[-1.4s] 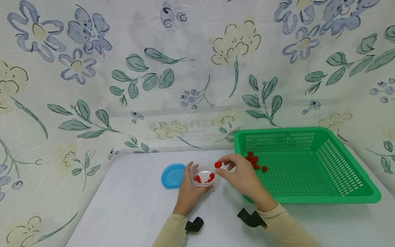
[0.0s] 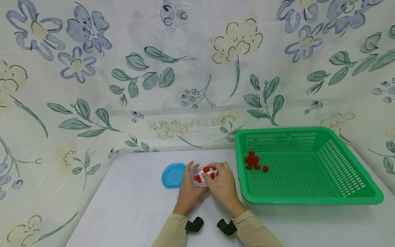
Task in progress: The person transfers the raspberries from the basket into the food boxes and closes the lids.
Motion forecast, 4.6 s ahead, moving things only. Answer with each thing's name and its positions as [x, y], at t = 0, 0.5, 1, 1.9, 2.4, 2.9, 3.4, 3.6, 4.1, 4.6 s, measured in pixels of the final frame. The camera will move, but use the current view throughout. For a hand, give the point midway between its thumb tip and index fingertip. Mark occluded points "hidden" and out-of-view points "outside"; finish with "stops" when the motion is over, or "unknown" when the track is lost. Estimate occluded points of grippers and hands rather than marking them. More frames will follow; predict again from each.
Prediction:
right hand: [196, 170] [197, 172] [197, 172] [193, 170] [196, 166] [209, 156] [223, 140] [229, 136] [236, 134] [241, 138]

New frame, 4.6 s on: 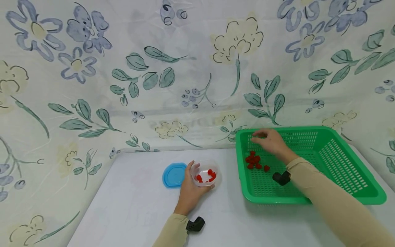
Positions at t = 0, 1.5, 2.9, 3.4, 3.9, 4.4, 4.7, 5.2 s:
red raspberry: [257, 158] [256, 157] [254, 149] [252, 149] [249, 154] [236, 161] [229, 163] [214, 167]
right hand: [241, 138] [246, 157] [243, 148] [241, 149] [238, 154] [226, 162] [219, 165] [204, 168]

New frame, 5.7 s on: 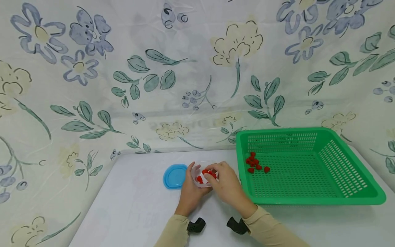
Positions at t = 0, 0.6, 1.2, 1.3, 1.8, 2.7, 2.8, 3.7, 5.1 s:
right hand: [196, 172] [198, 171] [199, 171] [199, 171] [198, 171] [196, 164] [198, 163] [222, 145] [241, 143]

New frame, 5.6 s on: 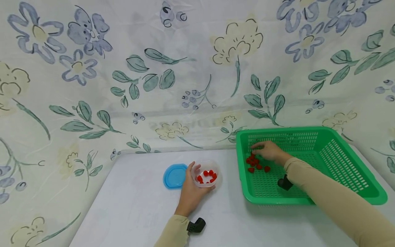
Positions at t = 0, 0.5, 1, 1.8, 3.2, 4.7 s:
red raspberry: [253, 154] [253, 154] [255, 154] [256, 152] [251, 147] [222, 166]
right hand: [241, 150] [241, 153] [244, 154] [244, 154] [238, 149] [211, 166]

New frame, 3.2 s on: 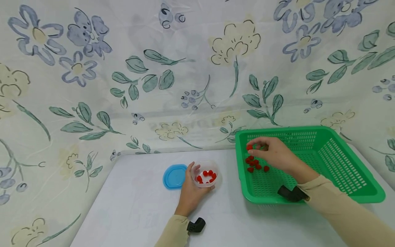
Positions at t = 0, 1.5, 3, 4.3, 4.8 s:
red raspberry: [249, 147] [221, 166] [210, 173] [209, 174] [208, 176]
right hand: [237, 149] [210, 166] [197, 172] [198, 174] [195, 173]

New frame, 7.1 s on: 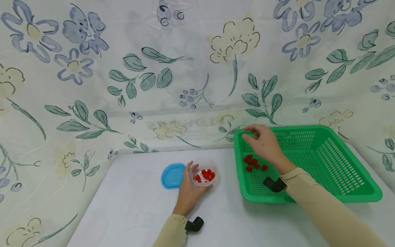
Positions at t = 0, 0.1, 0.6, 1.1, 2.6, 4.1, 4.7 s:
red raspberry: [250, 157] [250, 157] [250, 157] [250, 157] [250, 154] [257, 145] [250, 155]
right hand: [233, 133] [234, 134] [237, 140] [239, 147] [239, 154] [246, 146] [239, 156]

